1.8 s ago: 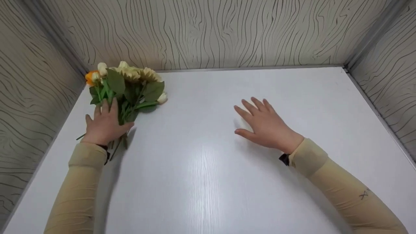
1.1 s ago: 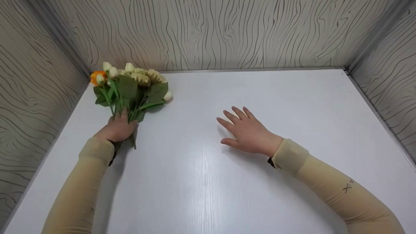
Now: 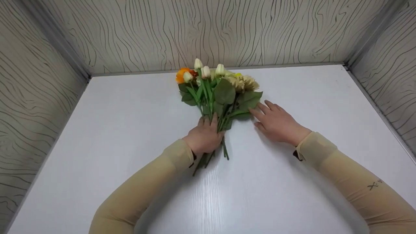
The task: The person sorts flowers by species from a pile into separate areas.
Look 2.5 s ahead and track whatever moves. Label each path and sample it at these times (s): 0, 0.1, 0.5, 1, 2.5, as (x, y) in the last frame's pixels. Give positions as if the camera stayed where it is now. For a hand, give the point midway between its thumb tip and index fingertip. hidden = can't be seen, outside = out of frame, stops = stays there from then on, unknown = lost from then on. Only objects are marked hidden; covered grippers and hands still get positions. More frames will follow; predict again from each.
left hand: (224, 130) (231, 131) (230, 131) (229, 131) (214, 143)
right hand: (257, 122) (261, 121) (257, 120) (254, 118) (220, 114)

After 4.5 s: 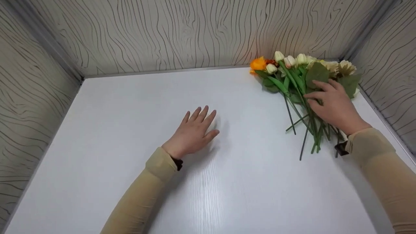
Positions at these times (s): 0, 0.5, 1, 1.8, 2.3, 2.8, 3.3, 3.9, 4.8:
white tulip with green leaves: hidden (285, 92) (285, 90) (226, 93) (221, 94) (173, 90) (105, 111) (106, 113) (106, 115)
right hand: (310, 106) (306, 120) (298, 118) (241, 129) (236, 134) (246, 118) (250, 116) (250, 117) (310, 101)

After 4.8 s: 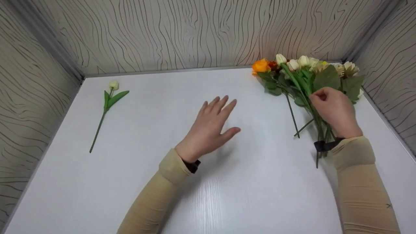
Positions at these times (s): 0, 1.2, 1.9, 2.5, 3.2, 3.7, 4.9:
cream sunflower with broad leaves: (322, 89) (317, 92) (263, 101) (258, 102) (210, 98) (159, 104) (165, 105)
left hand: (241, 120) (248, 134) (254, 142) (252, 144) (210, 125) (163, 127) (204, 119)
right hand: (314, 103) (318, 102) (264, 113) (259, 117) (269, 108) (269, 108) (282, 108)

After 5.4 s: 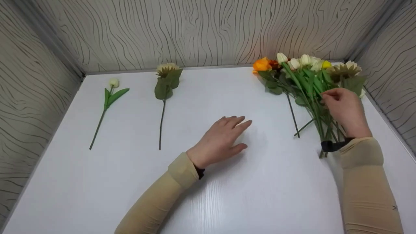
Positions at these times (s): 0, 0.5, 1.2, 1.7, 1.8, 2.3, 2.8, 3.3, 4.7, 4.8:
cream sunflower with broad leaves: (344, 86) (347, 85) (350, 84) (311, 73) (307, 72) (262, 77) (255, 82) (254, 86) (177, 98) (177, 98)
left hand: (252, 139) (268, 147) (260, 143) (254, 137) (255, 136) (255, 131) (254, 132) (255, 133) (175, 122) (176, 119)

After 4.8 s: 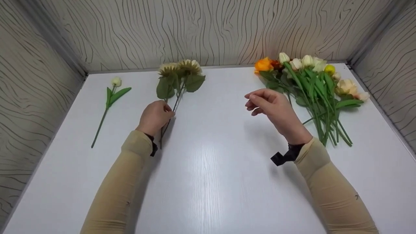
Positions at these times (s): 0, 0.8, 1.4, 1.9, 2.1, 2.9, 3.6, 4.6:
yellow tulip with green leaves: (332, 92) (332, 92) (332, 96) (335, 95) (342, 91) (272, 82) (249, 91) (204, 84)
left hand: (178, 118) (255, 135) (263, 144) (262, 146) (261, 145) (253, 127) (250, 132) (198, 120)
right hand: (253, 103) (305, 95) (341, 105) (339, 107) (340, 101) (276, 99) (253, 110) (253, 106)

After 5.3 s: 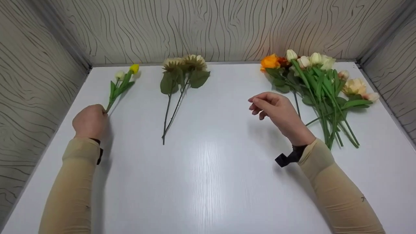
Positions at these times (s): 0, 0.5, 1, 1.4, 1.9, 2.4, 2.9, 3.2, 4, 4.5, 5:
white tulip with green leaves: hidden hidden hidden hidden (333, 101) (333, 102) (351, 90) (330, 76) (236, 98) (233, 99) (223, 91)
left hand: (111, 120) (111, 122) (165, 105) (245, 126) (265, 141) (262, 141) (261, 141) (257, 133) (242, 110) (242, 112) (228, 105)
right hand: (256, 107) (256, 107) (261, 106) (288, 98) (346, 108) (347, 127) (363, 118) (337, 110) (253, 136) stops

